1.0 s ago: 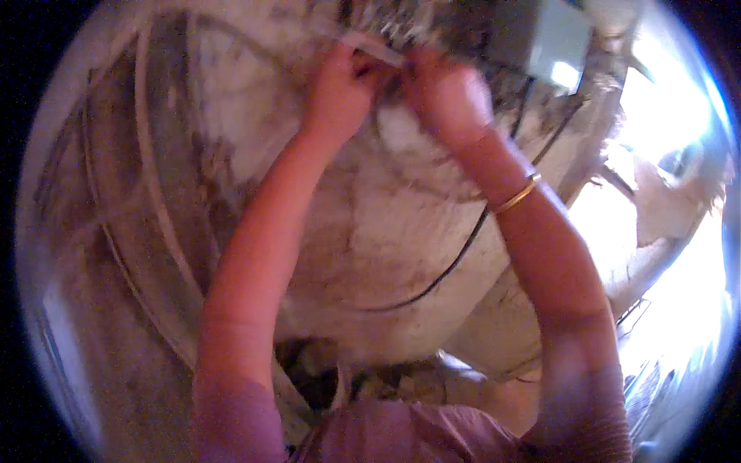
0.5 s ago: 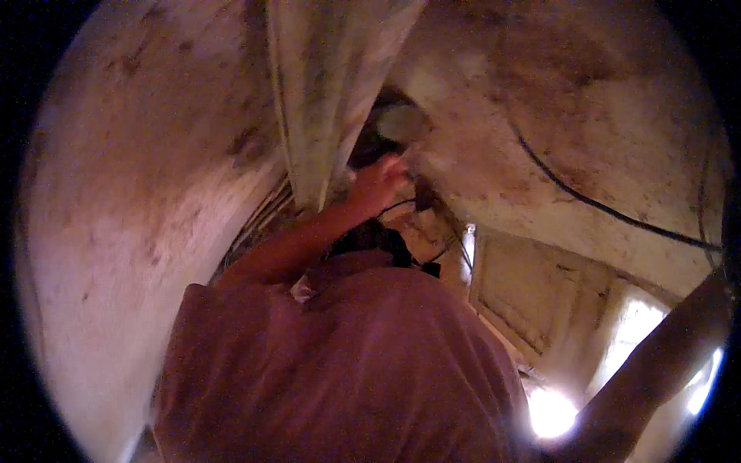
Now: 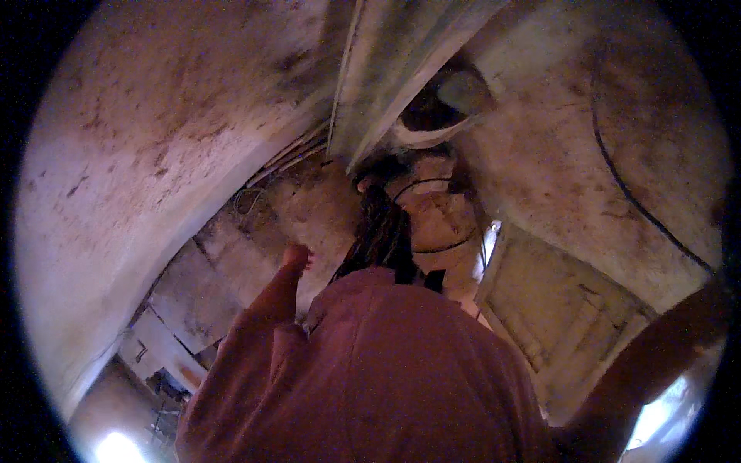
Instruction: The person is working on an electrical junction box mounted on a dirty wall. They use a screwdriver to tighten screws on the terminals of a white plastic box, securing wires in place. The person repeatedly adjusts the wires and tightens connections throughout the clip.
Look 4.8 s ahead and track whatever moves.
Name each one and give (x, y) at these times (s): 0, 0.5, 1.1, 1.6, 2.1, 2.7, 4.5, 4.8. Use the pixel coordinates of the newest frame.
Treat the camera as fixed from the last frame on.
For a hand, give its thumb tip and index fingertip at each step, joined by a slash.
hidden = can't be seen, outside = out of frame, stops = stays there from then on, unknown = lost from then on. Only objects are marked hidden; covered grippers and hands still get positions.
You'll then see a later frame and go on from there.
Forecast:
left hand: (312, 253)/(313, 256) (361, 181)/(358, 183) (677, 310)/(663, 312) unknown
right hand: (726, 236)/(715, 232) (467, 299)/(469, 291) (625, 356)/(650, 337) unknown

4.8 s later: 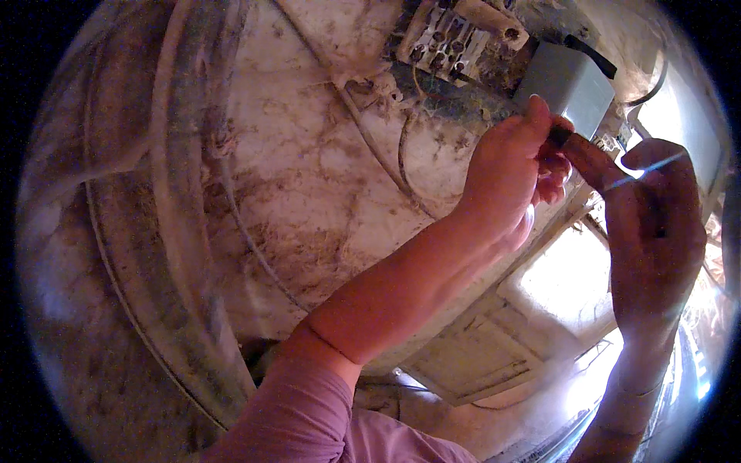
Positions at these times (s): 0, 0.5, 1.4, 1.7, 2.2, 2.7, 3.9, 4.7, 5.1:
screwdriver with reddish-brown handle: (556, 134) (561, 124) (561, 119) (556, 127) (559, 137) (587, 155) (528, 337) (525, 346) (517, 348)
left hand: (533, 100)/(563, 145) (584, 119)/(600, 169) (583, 117)/(609, 167) (578, 125)/(601, 176) (553, 118)/(580, 151) (449, 115)/(445, 101) (423, 83)/(409, 82) (426, 77)/(415, 75) (424, 77)/(409, 73)
right hand: (617, 178)/(627, 159) (635, 173)/(648, 134) (627, 172)/(637, 136) (629, 181)/(638, 135) (591, 211)/(611, 154) (627, 228)/(634, 197) (556, 369)/(559, 364) (551, 375)/(557, 370) (546, 376)/(550, 369)

